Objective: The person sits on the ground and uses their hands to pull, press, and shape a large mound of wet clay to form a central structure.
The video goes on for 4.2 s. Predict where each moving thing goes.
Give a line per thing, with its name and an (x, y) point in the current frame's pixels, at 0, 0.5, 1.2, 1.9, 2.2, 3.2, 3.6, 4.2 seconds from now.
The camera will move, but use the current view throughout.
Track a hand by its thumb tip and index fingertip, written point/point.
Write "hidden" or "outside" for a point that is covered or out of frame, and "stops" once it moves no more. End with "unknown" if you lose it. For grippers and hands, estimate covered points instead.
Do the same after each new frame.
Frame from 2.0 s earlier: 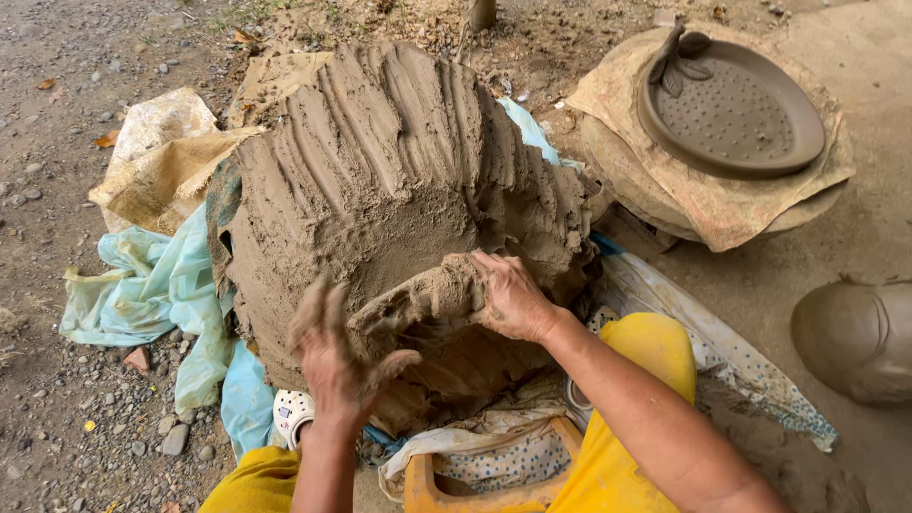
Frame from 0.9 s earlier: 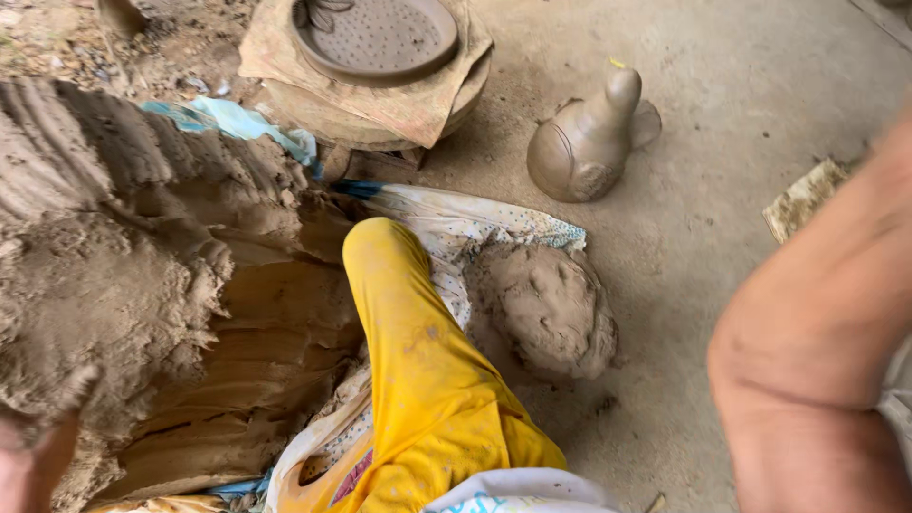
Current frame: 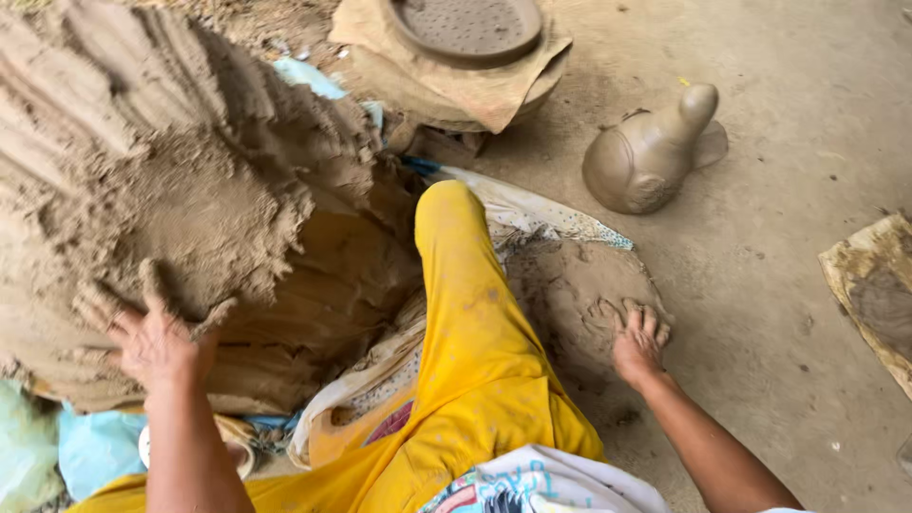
elongated roll of wet clay: (598, 292) (597, 274) (594, 277) (547, 274) hidden hidden hidden hidden
left hand: (228, 321)/(133, 262) (231, 319)/(126, 265) (253, 299)/(157, 266) (248, 297)/(172, 279) (248, 295)/(181, 278) (157, 287)/(121, 282) outside outside/(6, 168)
right hand: (611, 323)/(621, 300) (595, 314)/(593, 286) (598, 294)/(600, 277) (595, 185)/(578, 173) (416, 369)/(406, 376) (159, 187)/(139, 172) outside (47, 134)/(51, 124)

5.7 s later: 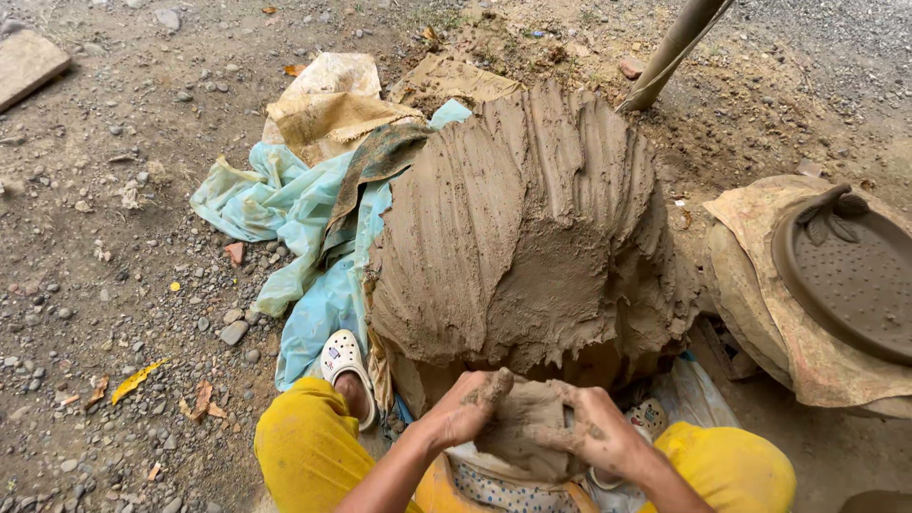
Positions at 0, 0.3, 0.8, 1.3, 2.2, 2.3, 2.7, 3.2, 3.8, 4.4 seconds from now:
rounded lump of wet clay: (527, 425) (572, 216) (556, 165) (556, 165) (556, 165) (556, 165) (556, 165) (556, 165) (594, 113) (529, 195)
small handful of wet clay: hidden hidden hidden (376, 264) (392, 188) (392, 191) (405, 297) (520, 468) hidden hidden
left hand: (514, 368)/(511, 383) (548, 169)/(565, 204) (322, 202)/(360, 201) (340, 235)/(378, 233) (373, 186)/(386, 201) (372, 189)/(383, 211) (386, 268)/(387, 276) (488, 411)/(514, 439) (617, 214)/(635, 121) (520, 225)/(524, 182)
right hand: (534, 434)/(531, 396) (588, 251)/(582, 223) (428, 231)/(422, 210) (377, 240)/(381, 226) (402, 189)/(400, 184) (387, 195)/(401, 194) (399, 277)/(425, 270) (506, 455)/(508, 436) (576, 211)/(633, 169) (534, 224)/(535, 198)

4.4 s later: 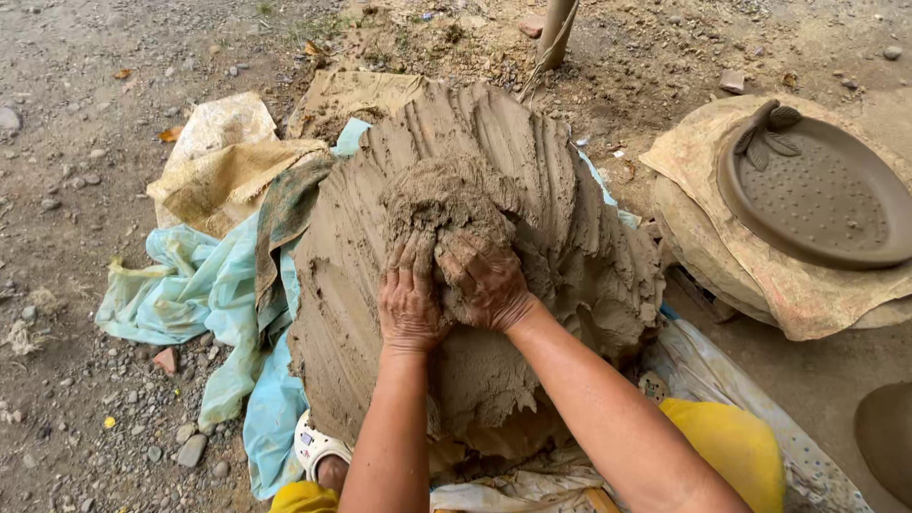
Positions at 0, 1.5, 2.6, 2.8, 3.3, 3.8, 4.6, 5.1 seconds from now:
rounded lump of wet clay: (445, 221) (434, 234) (472, 270) (506, 383) (482, 331) (461, 295) (457, 312) (459, 287)
left hand: (438, 271)/(423, 227) (355, 180)/(289, 132) (433, 272)/(421, 230) (468, 390)/(438, 324) (456, 366)/(389, 277) (415, 276)/(420, 267) (394, 280)/(404, 289) (378, 270)/(391, 281)
right hand: (450, 270)/(440, 242) (580, 108)/(582, 65) (523, 276)/(509, 251) (546, 390)/(548, 343) (524, 351)/(564, 280) (506, 273)/(513, 259) (472, 342)/(494, 229) (422, 249)/(427, 183)

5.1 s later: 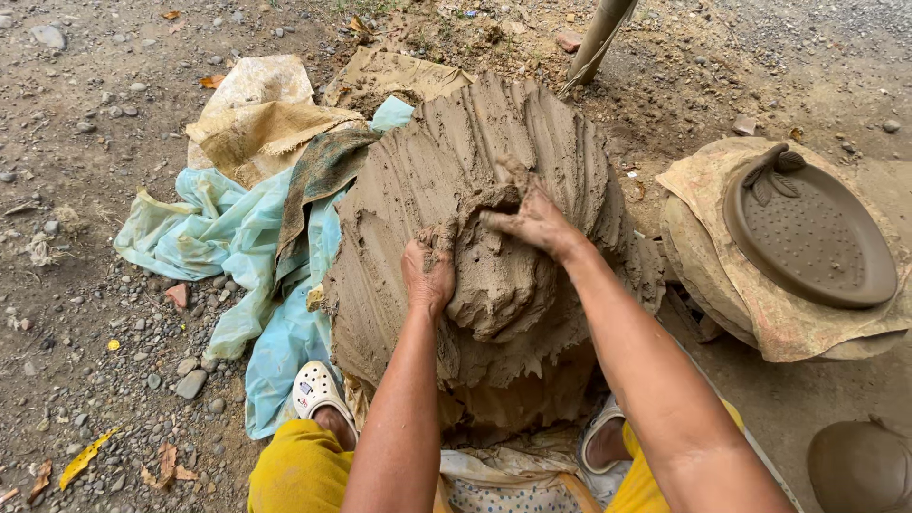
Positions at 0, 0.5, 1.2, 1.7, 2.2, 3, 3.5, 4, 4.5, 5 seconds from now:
left hand: (417, 242)/(427, 253) (441, 251)/(447, 259) (442, 254)/(440, 252) (490, 333)/(448, 289) (465, 260)/(443, 259) (470, 257)/(449, 251) (513, 341)/(440, 283) (455, 272)/(450, 251) (451, 283)/(445, 257) (434, 293)/(415, 264)
right hand: (480, 216)/(498, 158) (499, 274)/(497, 275) (543, 456)/(546, 444) (670, 271)/(678, 198) (533, 277)/(536, 238) (538, 272)/(543, 233) (538, 270)/(545, 232) (537, 276)/(561, 225) (517, 259)/(543, 214) (528, 289)/(544, 263)

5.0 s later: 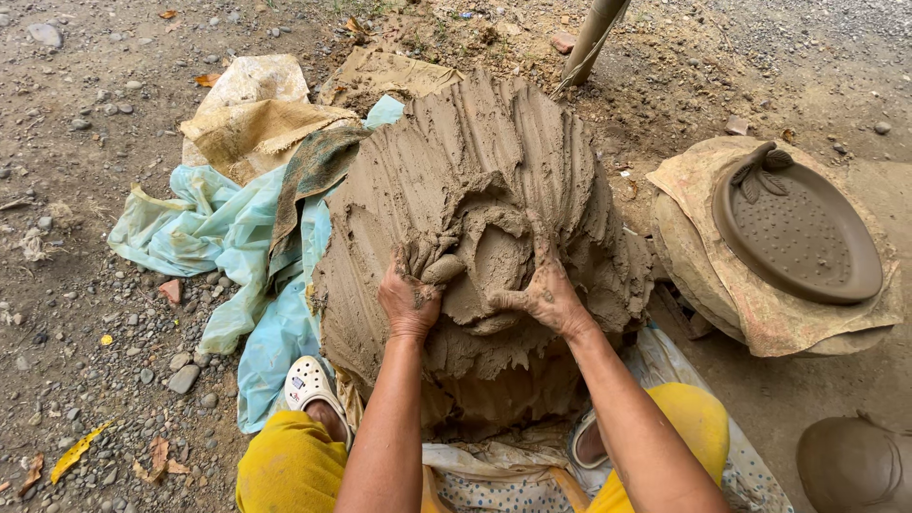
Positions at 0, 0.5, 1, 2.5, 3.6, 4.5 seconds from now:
rounded lump of wet clay: (482, 256) (485, 250) (486, 251) (484, 250) (501, 258) (482, 270)
left hand: (422, 278)/(402, 249) (434, 278)/(417, 251) (434, 276)/(414, 254) (428, 269)/(410, 249) (430, 274)/(420, 259) (436, 277)/(415, 264)
right hand: (512, 269)/(529, 245) (543, 222)/(539, 196) (478, 284)/(533, 216) (562, 255)/(541, 235) (531, 96)/(542, 62) (514, 210)/(497, 193)

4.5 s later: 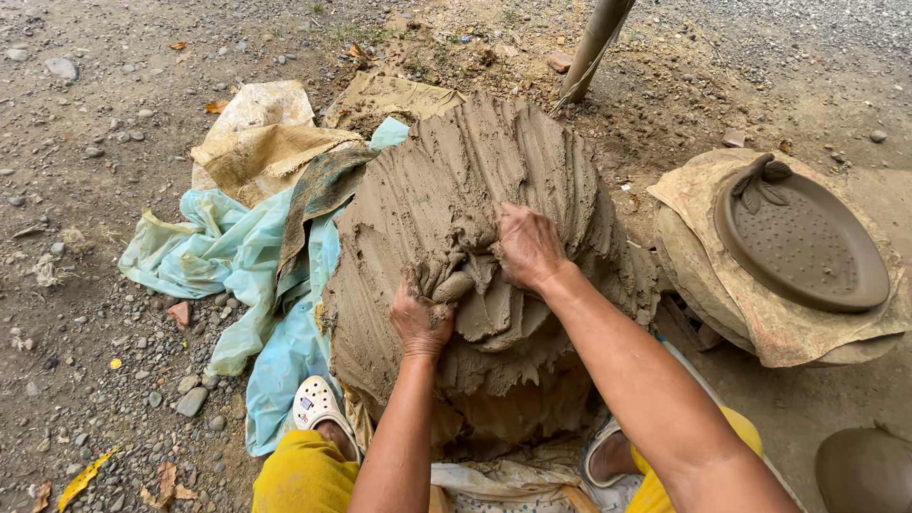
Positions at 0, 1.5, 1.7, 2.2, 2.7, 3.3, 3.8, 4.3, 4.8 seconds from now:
rounded lump of wet clay: (487, 282) (508, 324) (508, 302) (492, 267) (494, 268) (511, 316) (504, 249) (521, 332) (516, 251)
left hand: (442, 291)/(421, 278) (511, 372)/(465, 306) (474, 323)/(465, 277) (428, 254)/(441, 223) (431, 260)/(437, 221) (474, 348)/(474, 272) (451, 245)/(458, 211) (474, 350)/(483, 278) (463, 236)/(476, 207)
right hand: (518, 223)/(500, 207) (534, 355)/(552, 298) (534, 315)/(556, 279) (546, 270)/(556, 240) (556, 268)/(549, 231) (532, 340)/(573, 283) (549, 242)/(554, 240) (524, 373)/(563, 309) (560, 242)/(561, 248)

